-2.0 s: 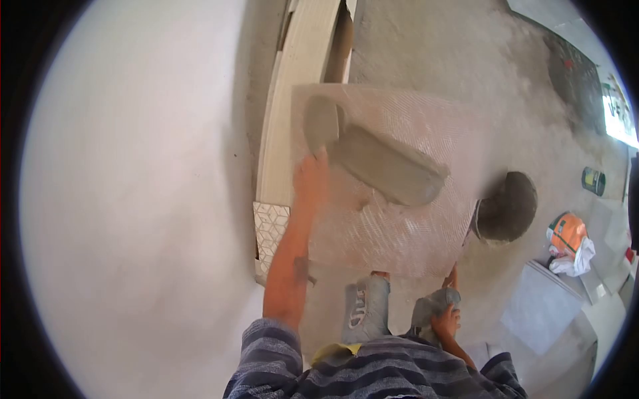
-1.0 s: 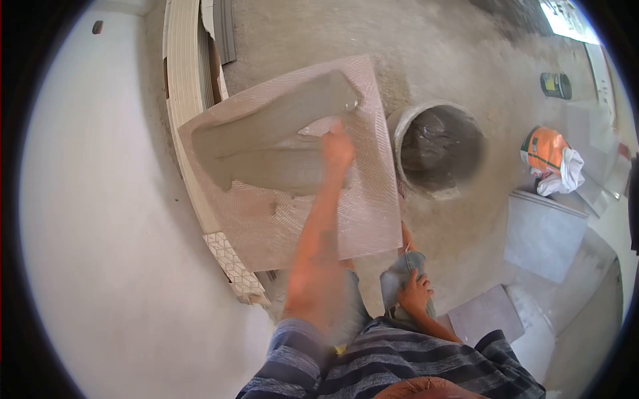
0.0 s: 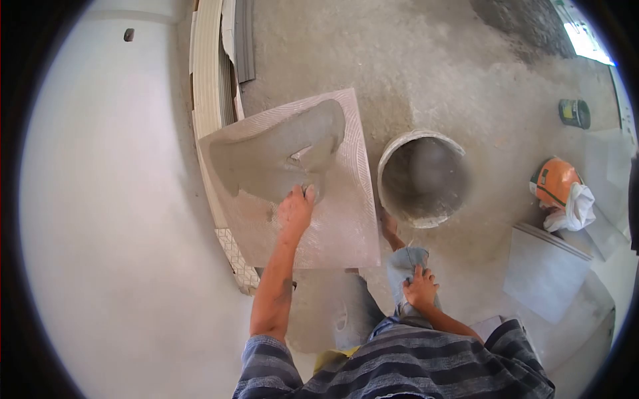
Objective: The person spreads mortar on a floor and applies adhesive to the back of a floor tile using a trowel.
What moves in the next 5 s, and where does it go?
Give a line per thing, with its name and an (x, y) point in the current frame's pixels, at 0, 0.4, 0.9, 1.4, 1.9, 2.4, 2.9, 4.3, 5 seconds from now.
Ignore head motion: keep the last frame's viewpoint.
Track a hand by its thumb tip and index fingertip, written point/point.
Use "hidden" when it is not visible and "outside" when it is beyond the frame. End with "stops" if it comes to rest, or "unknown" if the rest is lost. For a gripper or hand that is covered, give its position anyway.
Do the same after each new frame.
blue-handled trowel: (310, 177) (308, 138) (318, 141) (329, 143) (340, 136) (274, 153) (213, 172) (211, 198) (254, 192)
left hand: (309, 192)/(300, 195) (306, 145)/(292, 154) (311, 146)/(305, 156) (340, 160)/(331, 162) (351, 148)/(342, 154) (282, 160)/(279, 168) (218, 177)/(217, 183) (207, 201)/(214, 214) (247, 196)/(255, 212)
right hand: (403, 284)/(416, 266) (406, 284)/(419, 270) (407, 287)/(420, 270) (403, 288)/(417, 272) (406, 285)/(420, 269) (399, 284)/(415, 270) (373, 300)/(389, 289) (362, 301)/(380, 289) (356, 309)/(373, 298)

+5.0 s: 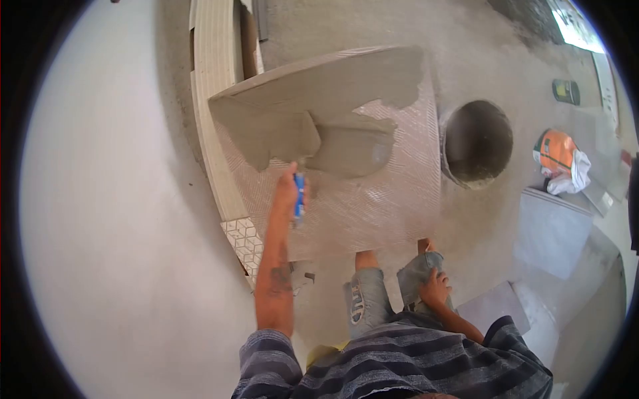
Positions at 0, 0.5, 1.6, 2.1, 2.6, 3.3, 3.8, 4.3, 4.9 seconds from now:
blue-handled trowel: (303, 156) (393, 140) (408, 239) (405, 109) (426, 188) (425, 234) (425, 249) (416, 247) (399, 184)
left hand: (293, 163)/(304, 184) (386, 138)/(384, 162) (405, 251)/(394, 243) (398, 105)/(383, 128) (426, 178)/(411, 192) (420, 245)/(407, 237) (419, 256)/(411, 250) (409, 259)/(400, 251) (408, 202)/(395, 203)
right hand: (421, 288)/(436, 271) (436, 287)/(449, 272) (423, 295)/(438, 283) stops

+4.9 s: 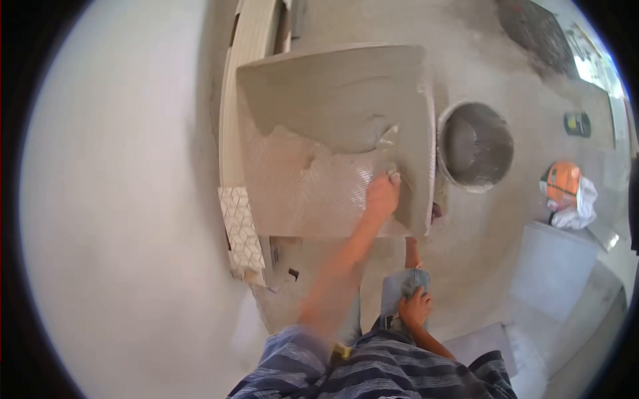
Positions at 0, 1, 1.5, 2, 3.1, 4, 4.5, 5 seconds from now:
blue-handled trowel: (388, 160) (361, 152) (415, 108) (397, 60) (382, 240) (375, 199) (368, 135) (336, 100)
left hand: (396, 177)/(383, 180) (359, 161)/(369, 178) (416, 114)/(409, 130) (391, 55)/(379, 73) (380, 256)/(367, 254) (383, 216)/(371, 214) (380, 151)/(370, 158) (347, 111)/(341, 118)
right hand: (404, 305)/(422, 292) (421, 287)/(438, 272) (448, 271)/(462, 258) (453, 269)/(466, 252) (427, 303)/(442, 288) (424, 304)/(439, 288) (436, 280)/(451, 263) (438, 273)/(453, 258)

